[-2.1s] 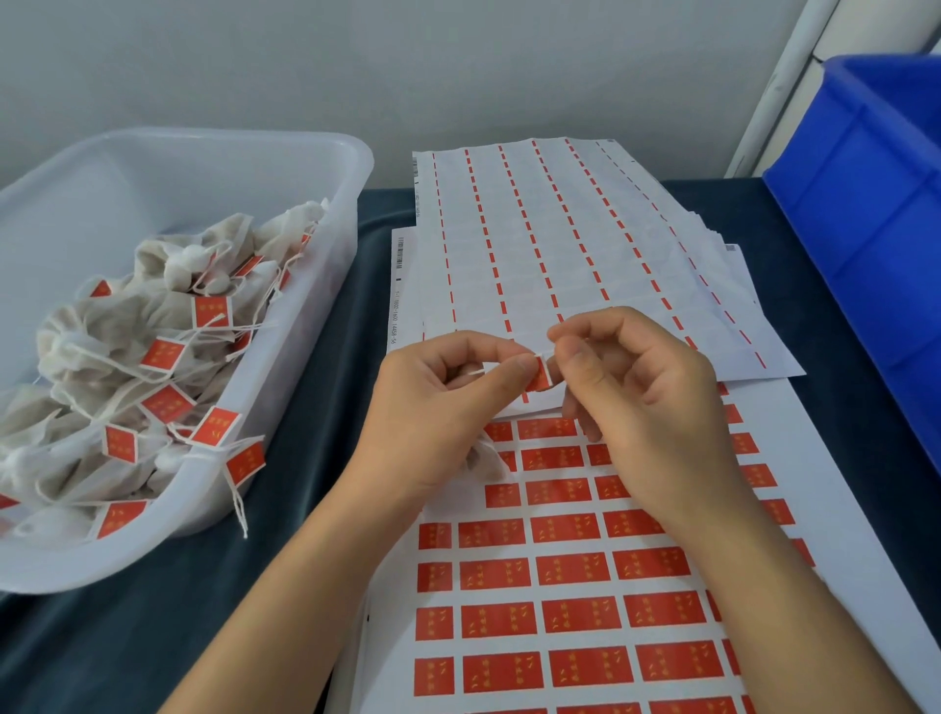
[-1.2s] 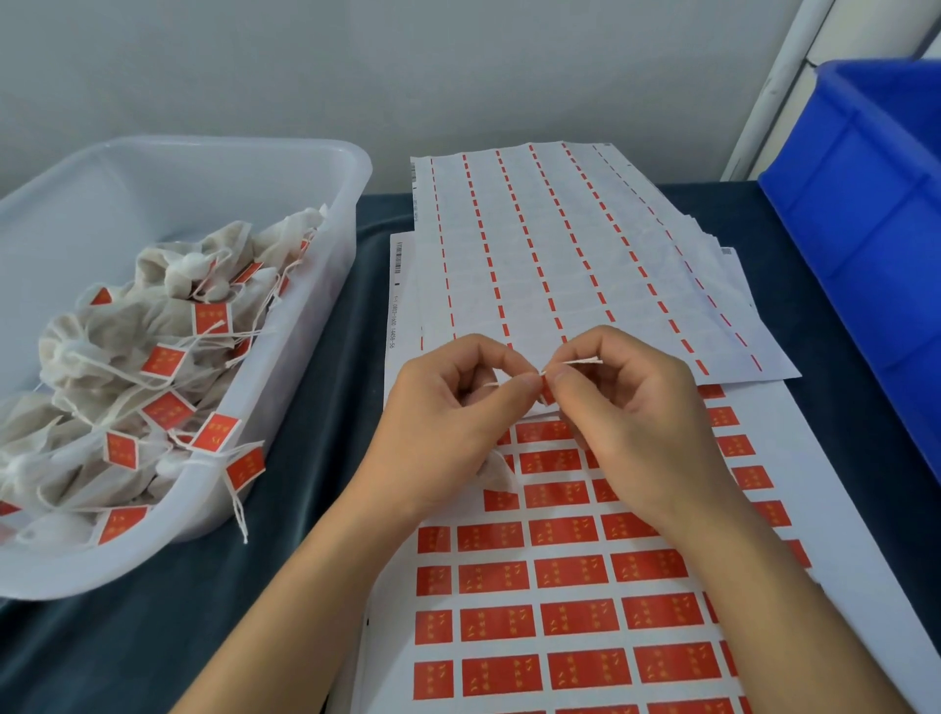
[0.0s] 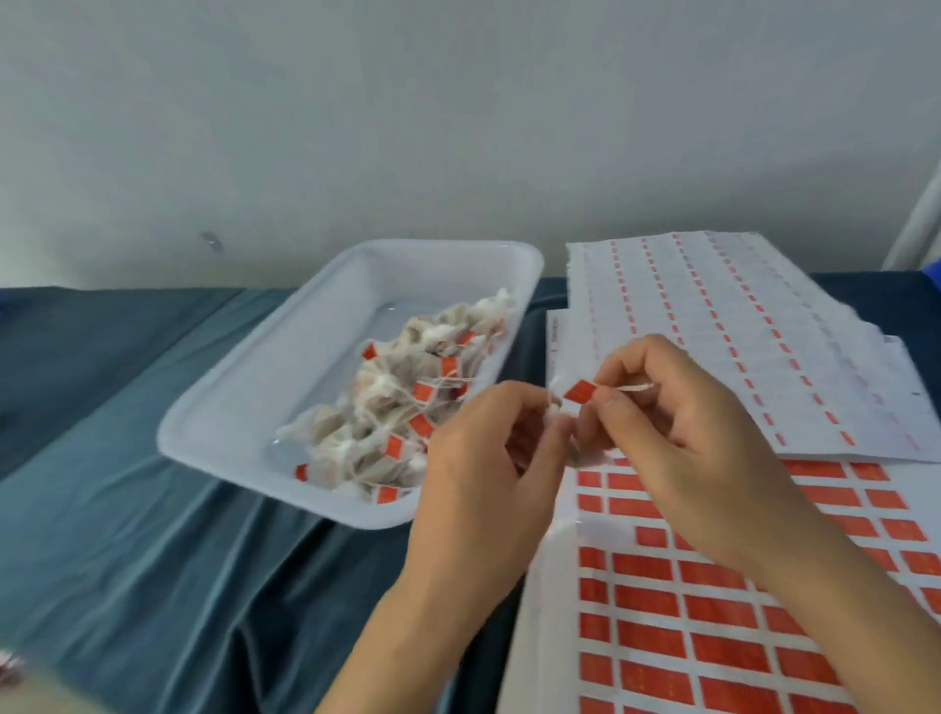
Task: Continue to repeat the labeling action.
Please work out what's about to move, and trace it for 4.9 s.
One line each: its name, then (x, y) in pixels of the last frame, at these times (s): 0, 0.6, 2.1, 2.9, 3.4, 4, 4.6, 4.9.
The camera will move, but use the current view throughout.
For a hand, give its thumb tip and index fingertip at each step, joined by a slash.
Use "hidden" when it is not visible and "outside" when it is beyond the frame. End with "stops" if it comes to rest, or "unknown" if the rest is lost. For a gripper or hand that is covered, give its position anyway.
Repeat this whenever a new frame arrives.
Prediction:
white tea bag with red tag: (578, 439) (328, 423) hidden hidden hidden hidden hidden hidden
white drawstring tea bag: hidden hidden hidden outside (746, 407) (663, 454) (670, 445) (663, 445)
left hand: (549, 410)/(552, 414) (325, 431)/(324, 447) outside outside (729, 416)/(687, 358) (638, 406)/(653, 434) (646, 408)/(666, 447) (651, 412)/(672, 467)
right hand: (577, 384)/(575, 387) (340, 417)/(352, 427) outside outside (744, 350)/(732, 358) (621, 385)/(624, 392) (646, 345)/(646, 373) (700, 296)/(689, 324)

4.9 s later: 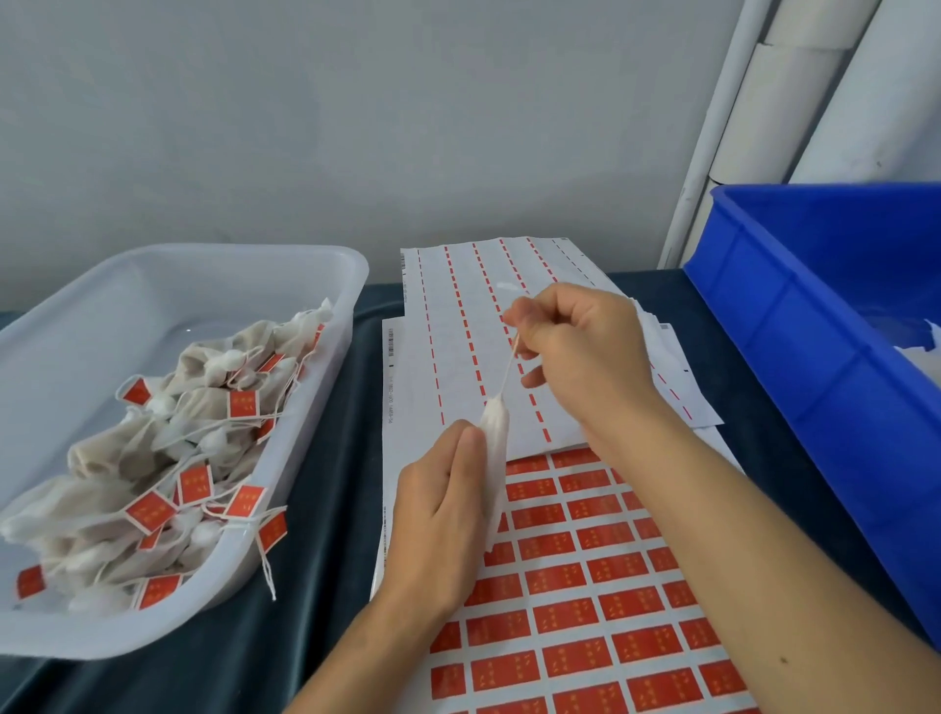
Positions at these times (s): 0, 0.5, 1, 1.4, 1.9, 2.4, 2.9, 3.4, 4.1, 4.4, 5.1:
white drawstring tea bag: (494, 456) (504, 461) (462, 455) (490, 472) (490, 471) (496, 468) (495, 457) (494, 460) (469, 446) (473, 447) (481, 456)
left hand: (477, 425)/(504, 478) (514, 434)/(537, 466) (454, 397)/(508, 423) (493, 418)/(536, 450) (521, 454)/(527, 464) (513, 451)/(516, 461) (514, 437)/(516, 456) (514, 438)/(521, 450) (476, 414)/(493, 438) (485, 423)/(499, 445) (495, 425)/(511, 465)
right hand: (515, 300)/(508, 329) (528, 318)/(507, 331) (511, 419)/(510, 435) (499, 438)/(509, 439) (508, 429)/(501, 427) (517, 418)/(507, 438) (525, 408)/(509, 429) (519, 413)/(506, 438) (494, 439)/(487, 447) (497, 434)/(496, 415) (505, 441)/(503, 427)

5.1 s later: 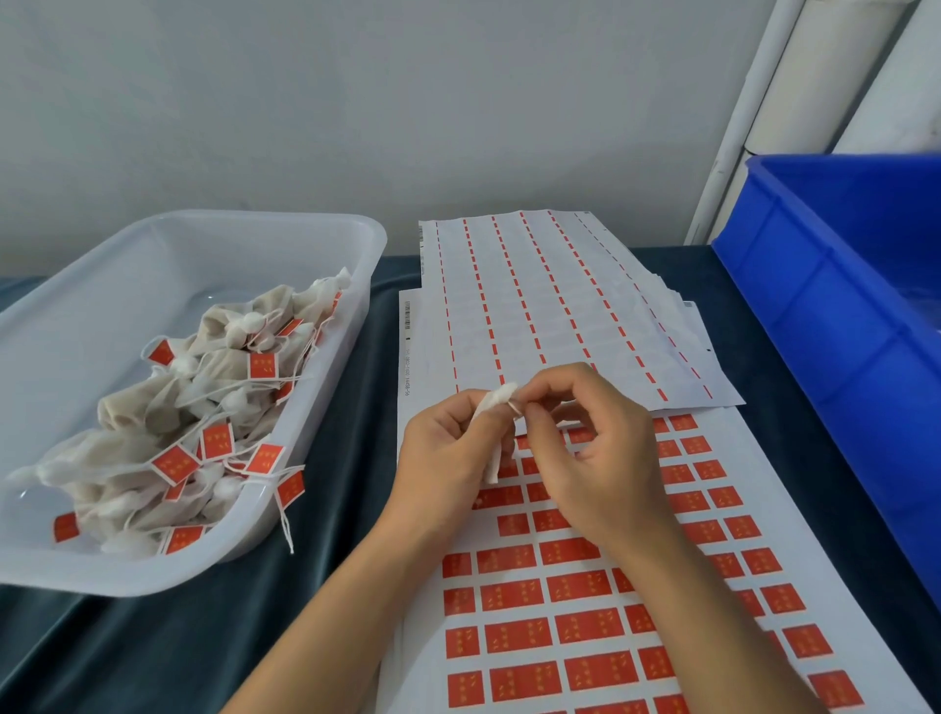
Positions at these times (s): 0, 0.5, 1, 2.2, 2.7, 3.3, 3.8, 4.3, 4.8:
white drawstring tea bag: (496, 424) (489, 429) (496, 440) (531, 438) (524, 437) (513, 487) (440, 448) (487, 489) (485, 477)
left hand: (511, 394)/(525, 435) (501, 398)/(517, 438) (507, 400)/(519, 430) (524, 405)/(553, 447) (521, 406)/(545, 441) (519, 415)/(540, 445) (450, 385)/(462, 408) (493, 412)/(505, 431) (467, 405)/(478, 414)
right hand: (521, 410)/(519, 396) (513, 418)/(515, 400) (517, 419)/(518, 407) (579, 379)/(586, 379) (578, 376)/(591, 375) (570, 378)/(581, 379) (520, 404)/(531, 407) (483, 524)/(554, 481) (478, 535)/(539, 509)

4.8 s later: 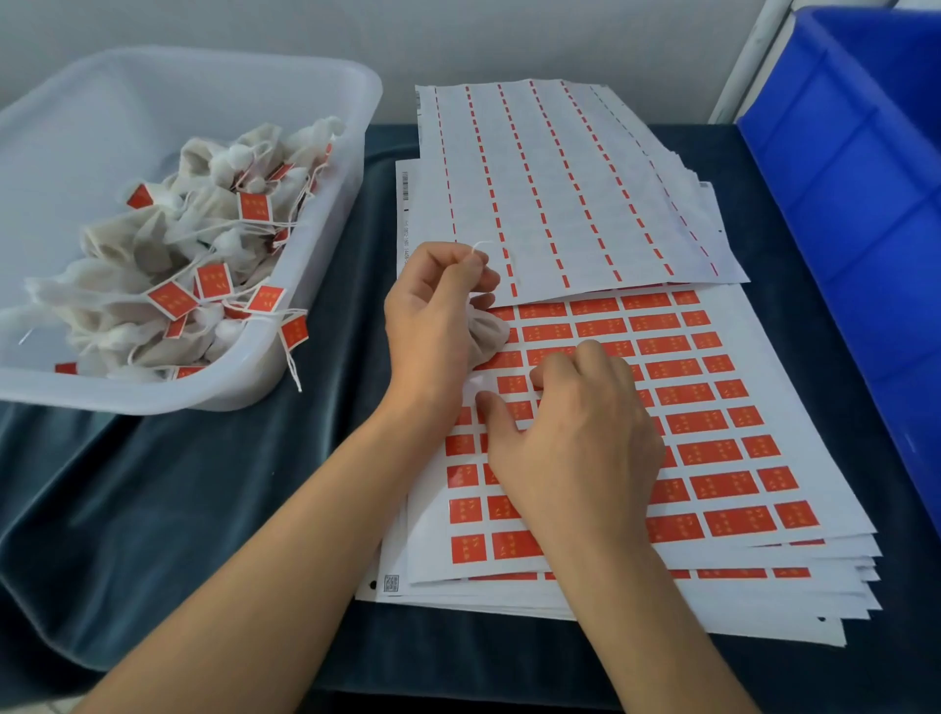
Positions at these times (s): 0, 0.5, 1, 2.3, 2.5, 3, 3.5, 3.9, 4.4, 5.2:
white drawstring tea bag: (487, 336) (489, 336) (495, 331) (487, 321) (486, 322) (488, 324) (490, 324) (488, 321) (476, 312) (470, 315)
sheet of red sticker labels: (600, 400) (600, 400) (600, 400) (600, 400) (600, 400) (600, 400) (600, 400) (600, 400) (600, 400) (574, 403)
left hand: (471, 264)/(482, 271) (473, 263)/(481, 273) (474, 265)/(482, 279) (466, 256)/(475, 268) (466, 252)/(472, 265) (467, 258)/(475, 268) (467, 256)/(476, 268) (464, 254)/(473, 266) (441, 240)/(450, 247) (442, 247)/(452, 256)
right hand: (479, 389)/(538, 370) (476, 387)/(532, 377) (480, 388)/(521, 377) (482, 377)/(511, 385) (484, 377)/(515, 375) (485, 388)/(514, 398) (475, 397)/(512, 391) (480, 389)/(509, 393) (465, 398)/(477, 365) (473, 409)/(473, 365)

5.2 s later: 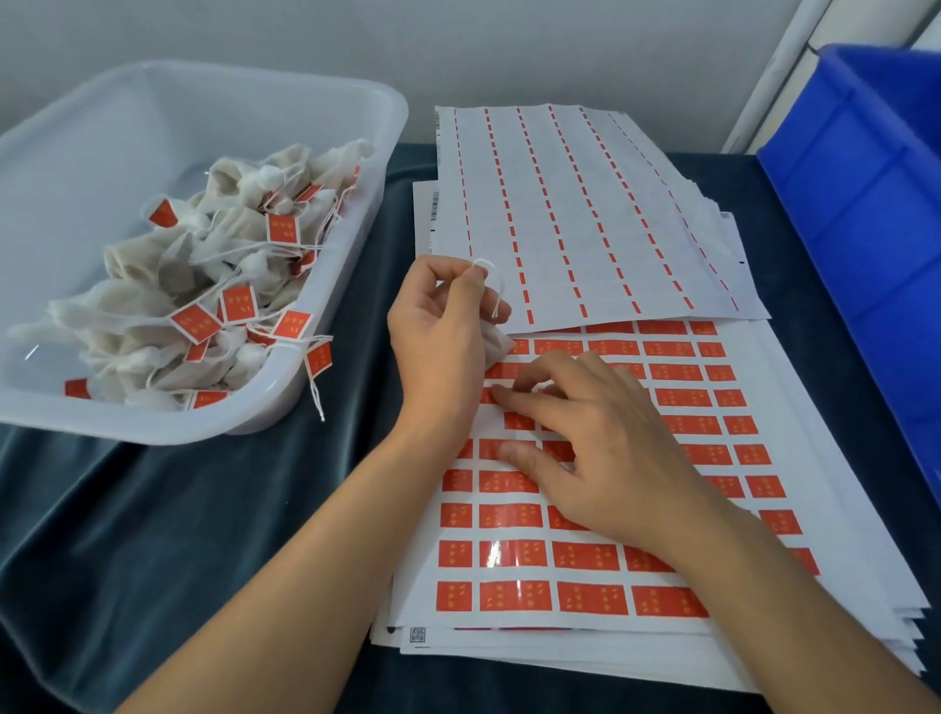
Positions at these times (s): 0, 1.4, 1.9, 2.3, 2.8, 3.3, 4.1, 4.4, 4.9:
sheet of red sticker labels: (606, 442) (608, 441) (608, 439) (611, 442) (611, 442) (611, 446) (618, 437) stops
left hand: (470, 274)/(479, 283) (481, 272)/(491, 286) (481, 273)/(490, 285) (503, 293)/(499, 272) (509, 430)/(452, 399) (507, 418)/(472, 446) (489, 391)/(483, 391) (488, 383)/(488, 389) (488, 384)/(488, 368)
right hand: (497, 442)/(495, 394) (513, 441)/(501, 404) (497, 436)/(499, 399) (508, 504)/(508, 401) (490, 497)/(506, 383) (496, 495)/(514, 365) (513, 444)/(510, 392) (509, 436)/(507, 381) (509, 438)/(508, 382)

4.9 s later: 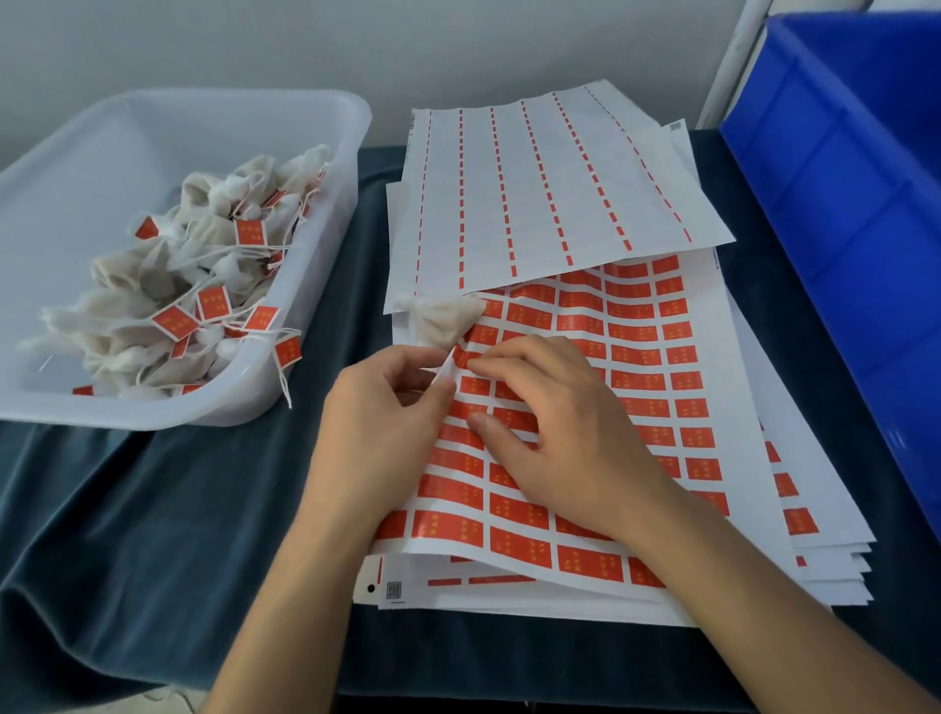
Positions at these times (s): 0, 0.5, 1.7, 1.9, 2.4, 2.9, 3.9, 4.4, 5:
sheet of red sticker labels: (566, 395) (567, 423) (575, 411) stops
left hand: (451, 362)/(451, 348) (449, 405)/(413, 355) (471, 410)/(436, 319) (468, 405)/(434, 316) (463, 371)/(421, 299) (467, 372)/(420, 299) (479, 375)/(431, 296) (482, 370)/(433, 297) (480, 386)/(441, 309)
right hand: (473, 411)/(473, 361) (466, 438)/(474, 367) (482, 400)/(498, 357) (479, 382)/(505, 368) (465, 373)/(497, 387) (476, 372)/(504, 405) (466, 386)/(491, 385) (477, 380)/(497, 399) (486, 407)/(493, 390)

